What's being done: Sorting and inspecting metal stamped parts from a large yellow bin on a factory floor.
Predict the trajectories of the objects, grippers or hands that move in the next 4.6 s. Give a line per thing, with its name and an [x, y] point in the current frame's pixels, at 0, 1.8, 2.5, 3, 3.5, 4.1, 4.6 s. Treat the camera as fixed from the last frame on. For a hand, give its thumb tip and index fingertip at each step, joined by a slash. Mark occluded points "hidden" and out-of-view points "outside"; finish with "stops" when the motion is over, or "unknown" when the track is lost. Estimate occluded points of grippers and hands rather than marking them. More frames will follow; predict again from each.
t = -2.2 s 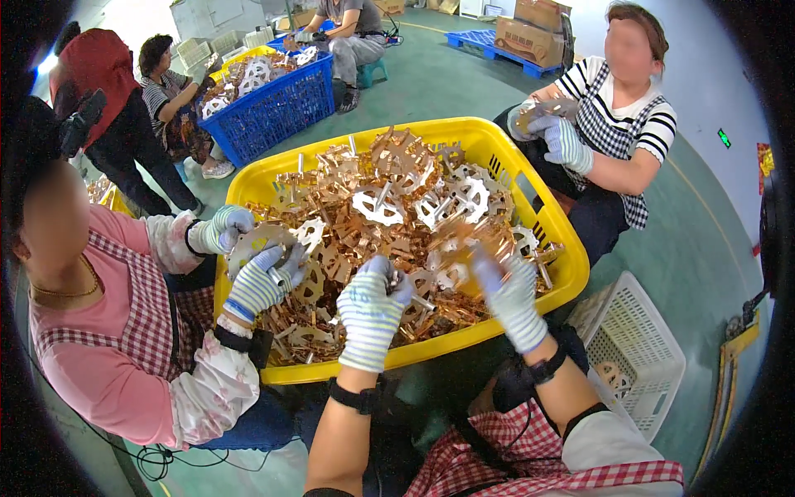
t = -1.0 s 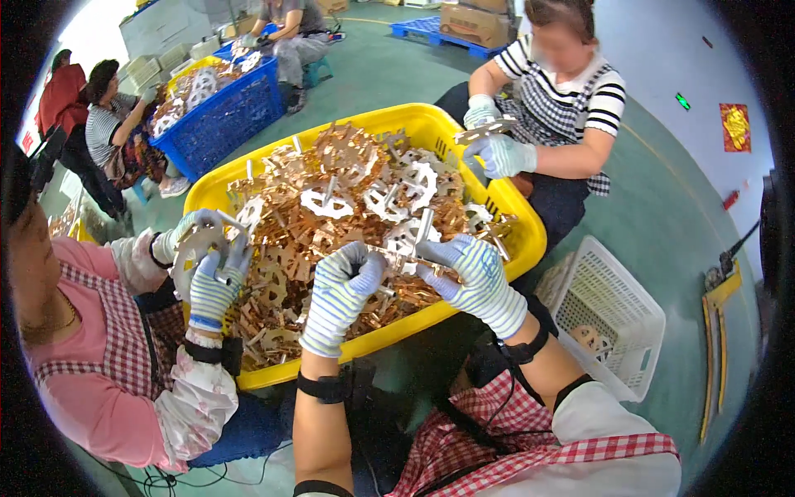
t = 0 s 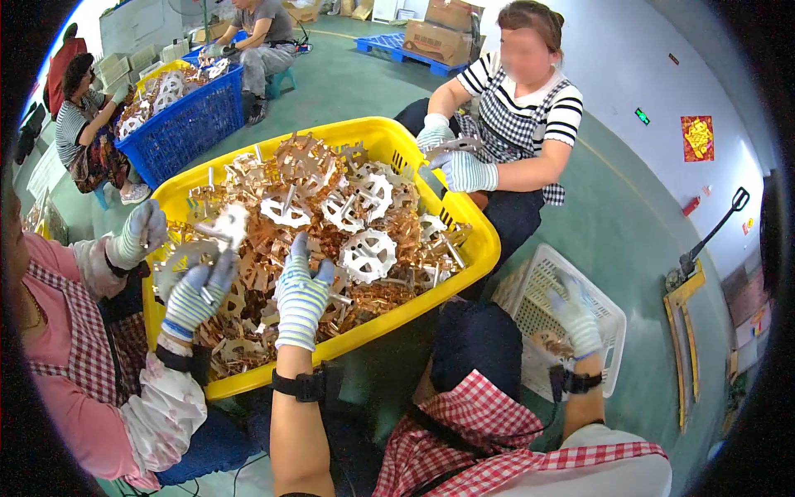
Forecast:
copper stamped metal plate: hidden [352, 267] [349, 264] [361, 244] [391, 213] [378, 233] [366, 229]
left hand: [324, 263]/[301, 234] [335, 257]/[324, 247] [310, 248]/[314, 260] [304, 254]/[307, 260] [317, 269]/[312, 263] [311, 263]/[296, 252] [339, 263]/[338, 270]
right hand: [551, 296]/[559, 275] [355, 289]/[358, 274] [355, 283]/[359, 270] [381, 262]/[389, 256] [399, 224]/[407, 233] [390, 240]/[390, 242] [372, 259]/[365, 241]

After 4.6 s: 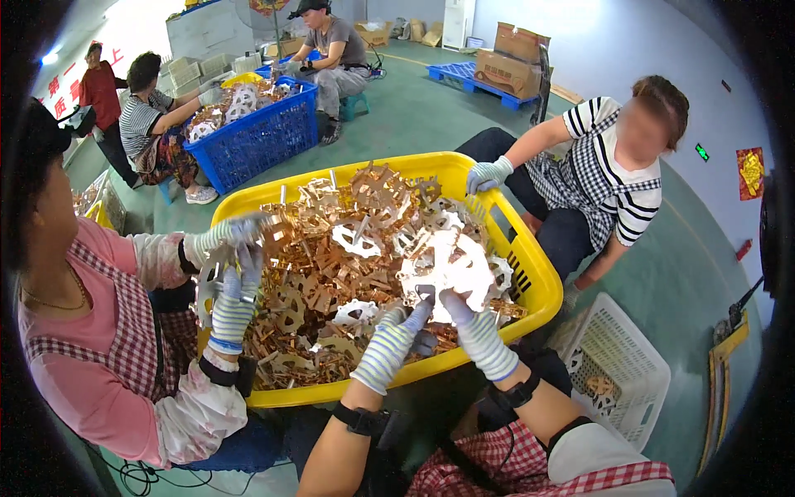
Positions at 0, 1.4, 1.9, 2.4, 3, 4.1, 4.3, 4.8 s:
copper stamped metal plate: [445, 271] [415, 305] [418, 303] [422, 288] [614, 310] [658, 420] [658, 420] hidden
copper stamped metal plate: hidden hidden hidden hidden hidden [438, 305] [426, 296] [447, 262]
left hand: [414, 301]/[411, 306] [397, 293]/[385, 294] [390, 292]/[382, 291] [410, 306]/[398, 296] [386, 305]/[377, 293] [385, 319]/[372, 307] [382, 323]/[366, 310] [410, 292]/[402, 278]
right hand: [446, 301]/[441, 282] [431, 312]/[429, 299] [426, 313]/[428, 301] [435, 305]/[436, 293] [611, 312]/[608, 305] [436, 298]/[433, 294] [429, 283]/[433, 280] [461, 293]/[456, 272]

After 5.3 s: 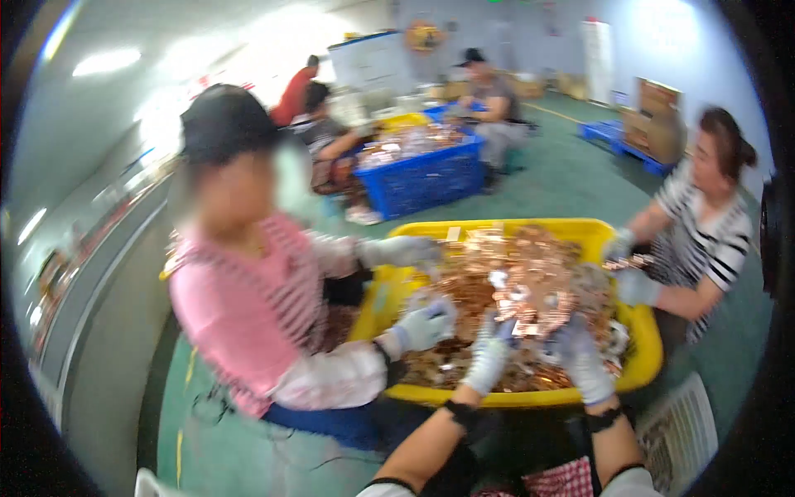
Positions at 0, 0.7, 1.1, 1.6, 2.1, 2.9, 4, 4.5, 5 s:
copper stamped metal plate: [537, 296] [526, 334] [536, 325] [538, 320] [539, 323] [580, 305] [536, 321] [538, 321] [546, 318]
left hand: [515, 329]/[510, 315] [501, 317]/[496, 319] [509, 316]/[508, 329] [510, 319]/[513, 324] [513, 321]/[515, 325] [509, 314]/[510, 323] [520, 324]/[511, 326] [522, 333]/[518, 317] [521, 318]/[510, 312]
right hand: [577, 332]/[563, 327] [533, 358]/[536, 327] [549, 345]/[555, 321] [554, 334]/[560, 322] [552, 343]/[560, 321] [576, 316]/[577, 315] [542, 340]/[550, 330] [562, 329]/[558, 314] [546, 341]/[549, 324]

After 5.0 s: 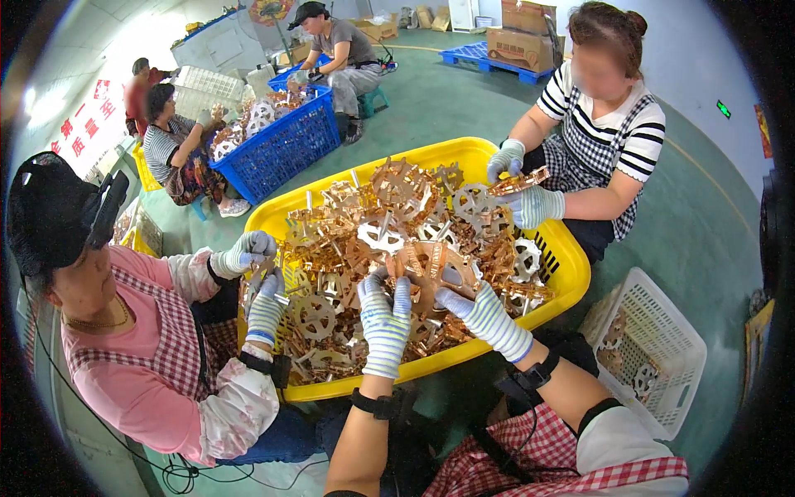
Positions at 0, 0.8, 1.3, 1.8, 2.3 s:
copper stamped metal plate: [432, 271] [451, 266] [462, 251] [427, 289] [433, 269]
left hand: [401, 280]/[387, 275] [406, 293]/[410, 303] [408, 295]/[403, 298] [406, 278]/[406, 290] [400, 285]/[405, 290]
right hand: [441, 298]/[440, 274] [451, 275]/[453, 263] [461, 261]/[461, 262] [433, 306]/[437, 288] [446, 283]/[442, 276]

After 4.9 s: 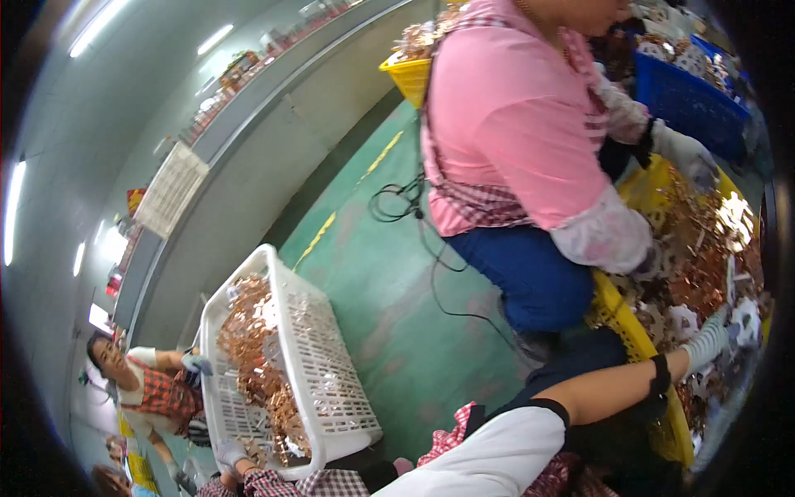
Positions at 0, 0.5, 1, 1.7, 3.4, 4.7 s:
copper stamped metal plate: hidden [718, 349] [713, 353] [707, 347] [725, 362] [729, 337]
left hand: [720, 327]/[722, 308] [710, 308]/[705, 298] [716, 303]/[710, 309] [712, 311]/[704, 315] [711, 316]/[700, 328] [710, 330]/[704, 322]
right hand: [705, 367]/[731, 337] [714, 373]/[719, 360] [702, 373]/[718, 351] [698, 367]/[713, 344] [718, 370]/[728, 360] [721, 360]/[725, 345]

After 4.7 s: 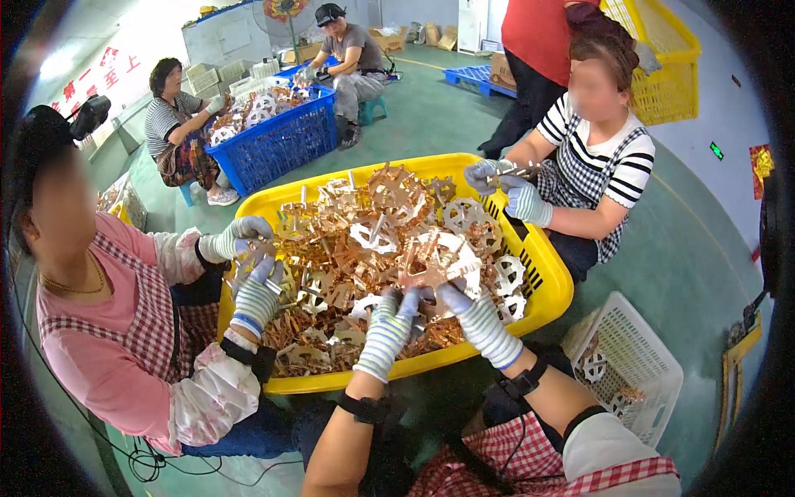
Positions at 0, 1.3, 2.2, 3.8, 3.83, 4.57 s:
copper stamped metal plate: [439, 266] [420, 291] [432, 278] hidden hidden hidden
copper stamped metal plate: hidden hidden hidden [468, 286] [464, 285] [434, 290]
left hand: [412, 286]/[404, 286] [390, 284]/[382, 285] [392, 288]/[391, 290] [405, 318]/[392, 305] [403, 314]/[393, 304] [425, 307]/[415, 296]
right hand: [445, 288]/[441, 274] [429, 305]/[430, 292] [436, 291]/[443, 286] [482, 286]/[492, 276] [482, 290]/[491, 278] [446, 289]/[446, 286]

